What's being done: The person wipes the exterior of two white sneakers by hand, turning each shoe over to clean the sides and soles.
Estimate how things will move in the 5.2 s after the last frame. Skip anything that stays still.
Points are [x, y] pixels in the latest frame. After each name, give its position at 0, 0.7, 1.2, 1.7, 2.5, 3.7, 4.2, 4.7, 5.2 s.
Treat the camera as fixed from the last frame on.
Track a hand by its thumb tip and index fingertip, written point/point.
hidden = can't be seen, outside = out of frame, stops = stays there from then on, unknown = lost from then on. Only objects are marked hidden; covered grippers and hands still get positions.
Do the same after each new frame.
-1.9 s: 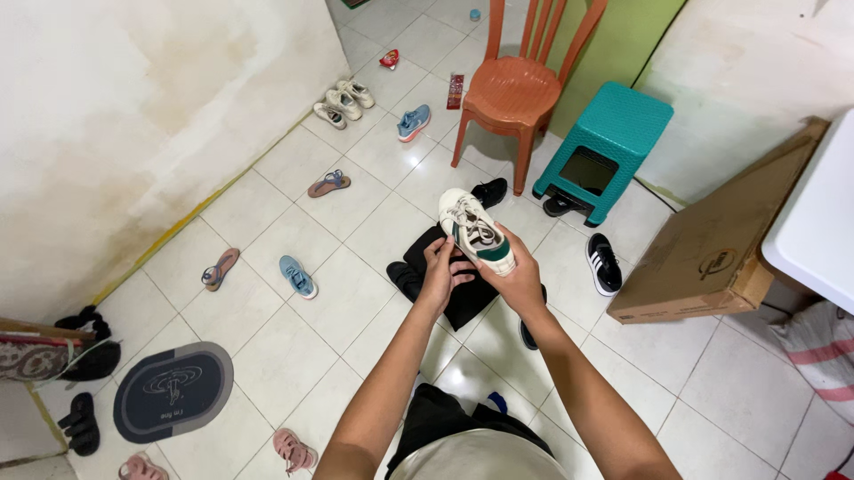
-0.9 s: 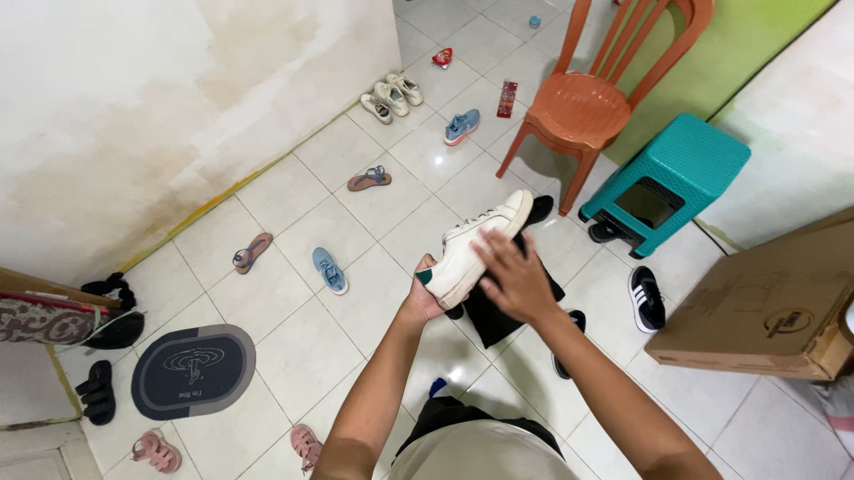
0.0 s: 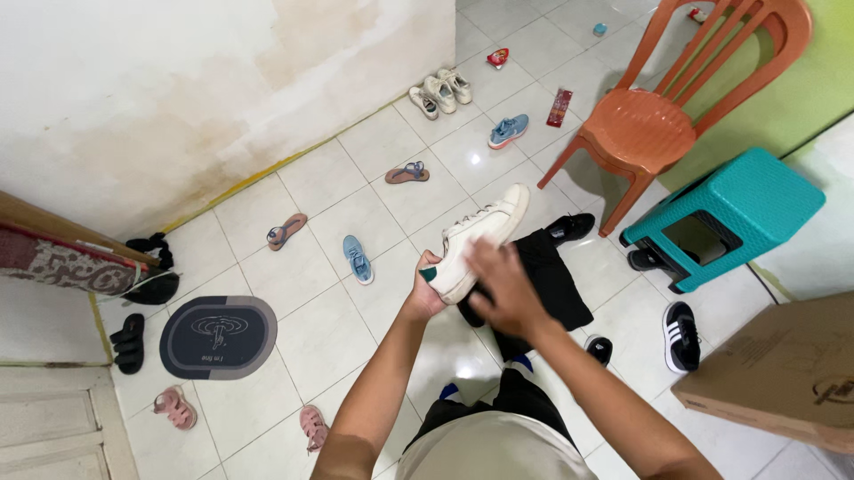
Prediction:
white sneaker with green stripes: [478, 241] [507, 218] [507, 219] [507, 204] [456, 213] [388, 186] [355, 199] [366, 174] [387, 163]
left hand: [437, 255]/[470, 251] [469, 233]/[499, 232] [472, 235]/[501, 223] [472, 229]/[501, 218] [425, 228]/[454, 220] [318, 212]/[356, 201] [342, 210]/[356, 199] [351, 186]/[377, 180] [373, 177]/[387, 170]
right hand: [470, 298]/[466, 254] [508, 288]/[490, 253] [556, 193]/[558, 157] [516, 273]/[494, 241] [488, 181]/[480, 148] [433, 184]/[439, 168] [380, 239]/[389, 205] [379, 234]/[365, 204] [407, 125]/[394, 97]

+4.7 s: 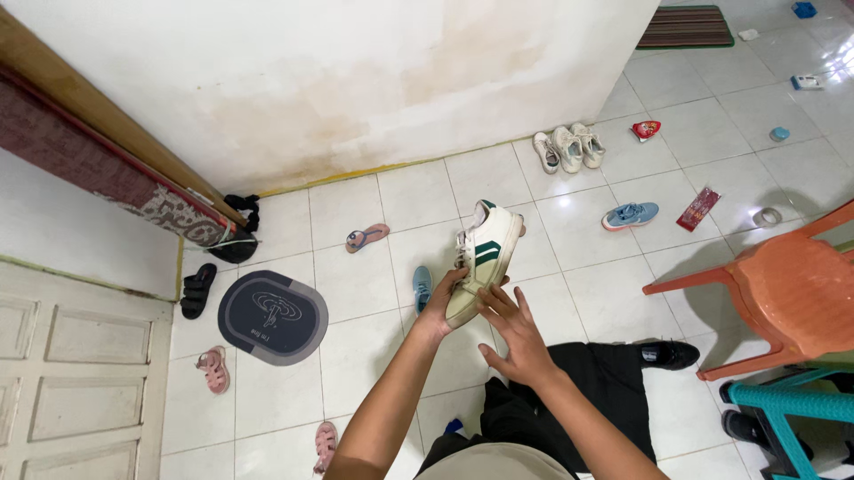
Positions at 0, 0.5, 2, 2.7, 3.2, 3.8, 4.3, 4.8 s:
white sneaker with green stripes: [484, 260] [506, 245] [483, 191] [490, 179] [513, 189] [587, 134] [584, 132] [572, 151]
left hand: [465, 270]/[492, 269] [487, 257]/[503, 251] [470, 196]/[482, 181] [471, 186]/[487, 177] [484, 166]/[506, 177] [525, 134]/[538, 157] [563, 128]/[558, 132] [549, 142]/[574, 155]
right hand: [479, 343]/[476, 306] [550, 227]/[547, 191] [494, 167]/[512, 130] [523, 139]/[537, 117] [553, 168]/[552, 163] [606, 139]/[621, 137] [581, 166]/[608, 137] [591, 169]/[592, 132]

